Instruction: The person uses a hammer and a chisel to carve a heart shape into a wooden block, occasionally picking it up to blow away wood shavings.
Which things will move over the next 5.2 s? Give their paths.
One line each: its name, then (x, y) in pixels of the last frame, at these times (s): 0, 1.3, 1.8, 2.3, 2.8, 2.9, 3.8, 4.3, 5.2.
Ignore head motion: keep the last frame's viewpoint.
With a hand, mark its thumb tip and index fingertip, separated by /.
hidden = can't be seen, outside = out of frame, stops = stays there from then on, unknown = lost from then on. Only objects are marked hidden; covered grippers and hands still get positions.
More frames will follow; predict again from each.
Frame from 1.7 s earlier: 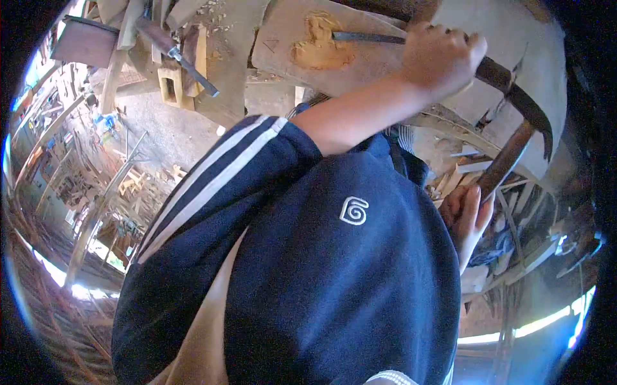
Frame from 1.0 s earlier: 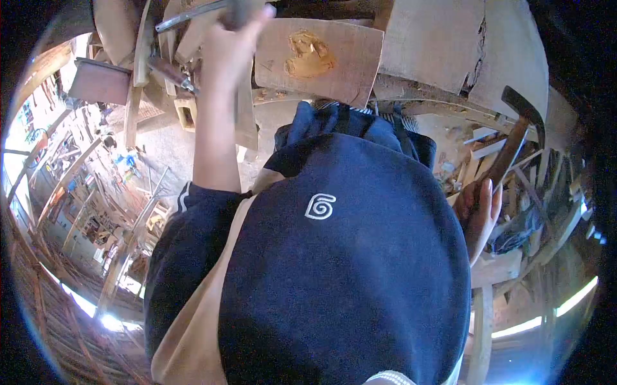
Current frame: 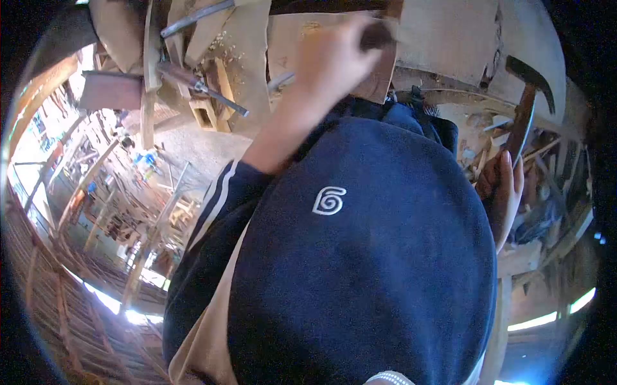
claw hammer with wooden handle: (520, 125) (532, 145) (533, 138) (545, 133) (558, 127) (560, 126) (576, 146) (534, 105) (567, 116)
chisel with dark wooden handle: (328, 58) (398, 37) (402, 35) (397, 37) (403, 30) (403, 27) (403, 28) (404, 29) (397, 23)
left hand: (383, 50)/(370, 29) (457, 59)/(447, 35) (459, 55)/(448, 31) (445, 50)/(442, 32) (455, 42)/(448, 23) (453, 39)/(445, 21) (454, 38)/(446, 17) (451, 37)/(441, 19) (450, 24)/(437, 6)
right hand: (506, 150)/(503, 157) (517, 167)/(515, 166) (518, 161)/(517, 158) unknown

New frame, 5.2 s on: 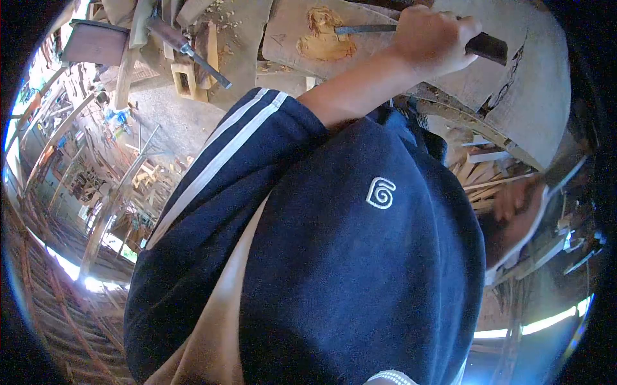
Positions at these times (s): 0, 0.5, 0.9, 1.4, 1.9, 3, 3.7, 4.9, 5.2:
claw hammer with wooden handle: (561, 173) (522, 127) (534, 134) (546, 166) (520, 153) (519, 171) (511, 172) (498, 163) (487, 158)
chisel with dark wooden handle: (420, 32) (416, 33) (413, 33) (408, 36) (401, 50) (391, 48) (272, 47) (284, 44) (269, 36)
wooden block with carved heart: (331, 38) (331, 38) (331, 38) (331, 38) (331, 38) (331, 38) (335, 49) stops
left hand: (475, 50)/(469, 30) (468, 56)/(462, 36) (465, 58)/(458, 38) (459, 56)/(455, 34) (443, 72)/(443, 50) (440, 69)/(443, 48) (312, 50)/(288, 39) (332, 45)/(293, 23) (318, 34)/(290, 29)
right hand: (512, 166)/(501, 170) (516, 161)/(504, 166) (507, 164)/(497, 170) (487, 167)/(480, 166) (497, 193)/(500, 185) (502, 199)/(503, 192) (496, 191)/(492, 197) (483, 181)/(478, 185) (474, 176)/(470, 179)

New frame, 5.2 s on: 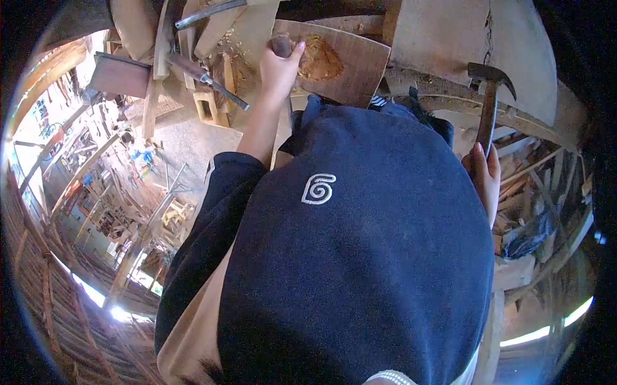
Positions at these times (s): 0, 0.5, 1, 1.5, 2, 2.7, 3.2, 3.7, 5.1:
claw hammer with wooden handle: (486, 122) (486, 118) (487, 119) (488, 118) (491, 118) (496, 108) (494, 101) (488, 101) (481, 101)
chisel with dark wooden handle: (274, 58) (267, 61) (280, 51) (307, 42) (335, 36) outside outside outside (389, 82)
wooden block with carved heart: (330, 63) (331, 62) (330, 64) (338, 63) (342, 63) outside (372, 20) (345, 45) (324, 46)
left hand: (313, 49)/(291, 50) (295, 45)/(280, 39) (321, 51)/(319, 23) (344, 44)/(344, 21) (371, 60)/(364, 39) outside (338, 4)/outside (360, 16)/(367, 7) (425, 123)/(428, 117)
right hand: (478, 144)/(476, 148) (478, 139)/(477, 145) (478, 138)/(476, 146) (478, 134)/(476, 137) (480, 136)/(477, 139) (488, 129)/(484, 134) (488, 123)/(485, 127) (479, 121)/(476, 125) (472, 119)/(474, 125)

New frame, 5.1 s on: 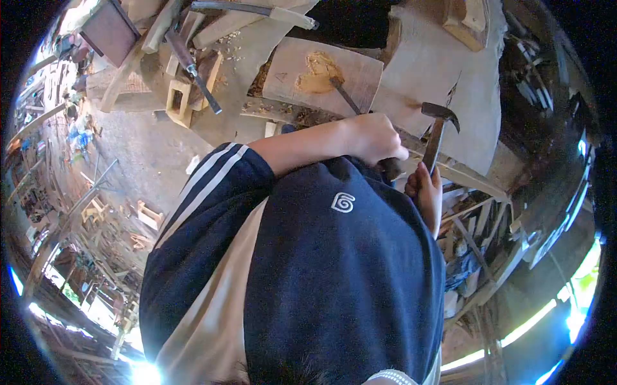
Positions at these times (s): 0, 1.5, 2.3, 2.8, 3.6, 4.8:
claw hammer with wooden handle: (432, 148) (416, 143) (418, 136) (420, 137) (396, 240) (418, 236)
chisel with dark wooden handle: (364, 121) (259, 88) (340, 137) (334, 137) (346, 149) (294, 100)
wooden block with carved heart: (322, 77) (314, 96) (305, 113) stops
left hand: (386, 158)/(389, 154) (289, 107)/(290, 98) (367, 183)/(371, 174) (353, 191)/(364, 172) (367, 198)/(377, 179) (348, 118)/(345, 97)
right hand: (422, 161)/(422, 166) (397, 157)/(402, 161) (403, 156)/(406, 156) (409, 159)/(406, 161) (412, 239)/(417, 227) (394, 225)/(399, 221)

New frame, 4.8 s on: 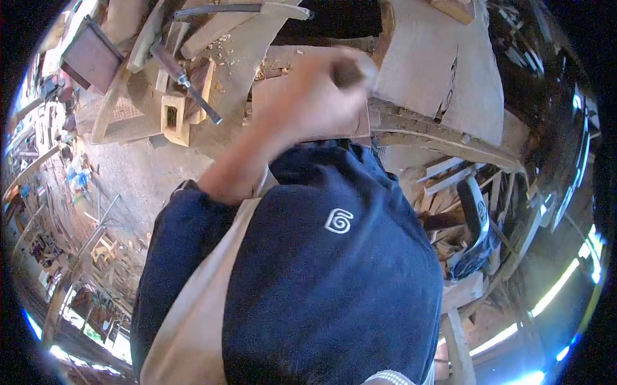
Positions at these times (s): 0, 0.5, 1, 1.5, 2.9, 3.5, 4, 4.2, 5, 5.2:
claw hammer with wooden handle: (449, 218) (445, 203) (445, 194) (457, 181) (490, 155) (475, 97) (502, 96) (461, 94) (458, 121) (509, 151)
chisel with dark wooden handle: (313, 85) (279, 81) (296, 72) (292, 49) (386, 53) (380, 48) (377, 49) (374, 51) (367, 71) (368, 70)
wooden block with carved heart: (312, 106) (313, 104) (324, 101) (323, 80) (310, 86) stops
left hand: (377, 96)/(369, 75) (316, 98)/(297, 62) (333, 95)/(321, 59) (327, 64)/(335, 38) (434, 71)/(428, 54) (421, 52)/(416, 41) (420, 52)/(413, 43) (413, 52)/(410, 44) (405, 85)/(402, 70) (409, 83)/(402, 70)
right hand: (423, 213)/(427, 207) (421, 207)/(425, 203) (421, 200)/(424, 196) (435, 192)/(436, 193) (475, 167)/(467, 175) (476, 122)/(467, 131) (501, 115)/(490, 125) (465, 115)/(458, 124) (462, 139)/(457, 150) (481, 154)/(475, 163)

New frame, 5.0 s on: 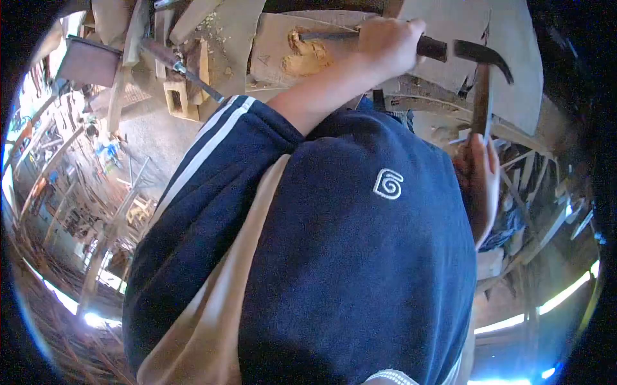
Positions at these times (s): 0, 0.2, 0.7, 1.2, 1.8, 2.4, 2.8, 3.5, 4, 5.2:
claw hammer with wooden handle: (481, 111) (538, 162) (498, 127) (460, 126) (489, 168) (505, 181) (492, 161) (461, 136) (444, 129) (448, 128)
chisel with dark wooden handle: (373, 38) (373, 37) (372, 38) (368, 46) (368, 51) (363, 52) (356, 53) (252, 37) (258, 48) (254, 42)
left hand: (421, 54)/(417, 37) (424, 54)/(416, 37) (416, 55)/(412, 39) (414, 60)/(410, 46) (410, 72)/(410, 56) (406, 71)/(408, 56) (403, 66)/(404, 46) (296, 34)/(270, 31) (294, 41)/(278, 38) (292, 39)/(285, 38)
right hand: (482, 135)/(474, 147) (504, 155)/(495, 164) (471, 151)/(470, 150) (445, 146)/(443, 155) (477, 183)/(467, 193) (489, 180)/(474, 184) (481, 172)/(470, 177) (450, 149)/(445, 156) (432, 145)/(429, 148) (441, 143)/(438, 151)

